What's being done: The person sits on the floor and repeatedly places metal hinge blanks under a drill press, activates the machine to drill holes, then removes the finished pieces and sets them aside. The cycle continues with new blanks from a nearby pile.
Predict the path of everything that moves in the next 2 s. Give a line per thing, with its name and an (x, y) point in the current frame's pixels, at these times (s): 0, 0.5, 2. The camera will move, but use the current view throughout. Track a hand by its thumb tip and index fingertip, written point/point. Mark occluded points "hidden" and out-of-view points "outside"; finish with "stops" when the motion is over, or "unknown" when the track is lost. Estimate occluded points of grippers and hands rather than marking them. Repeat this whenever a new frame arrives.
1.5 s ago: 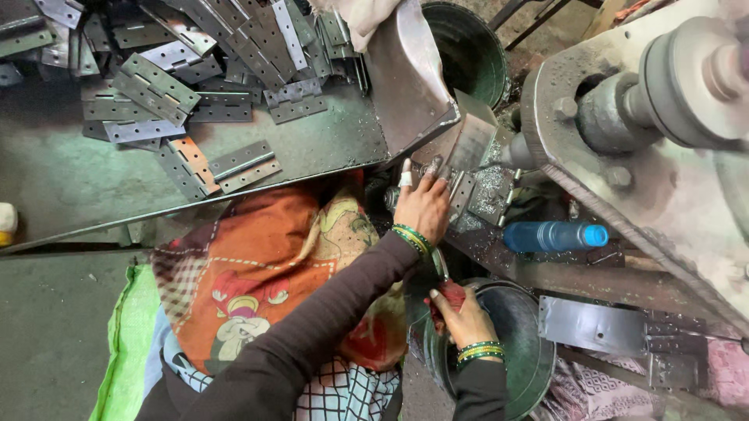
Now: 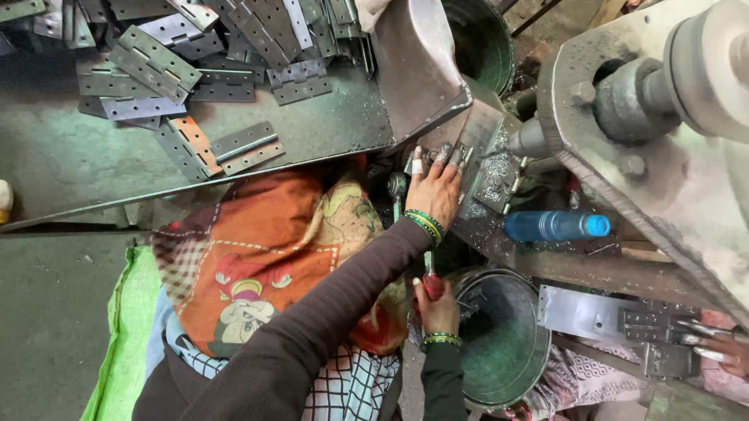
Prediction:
steel hinge blank: (454, 163) (455, 164) (466, 144)
left hand: (452, 188)/(456, 172) (448, 196)/(454, 177) (454, 174)/(460, 157)

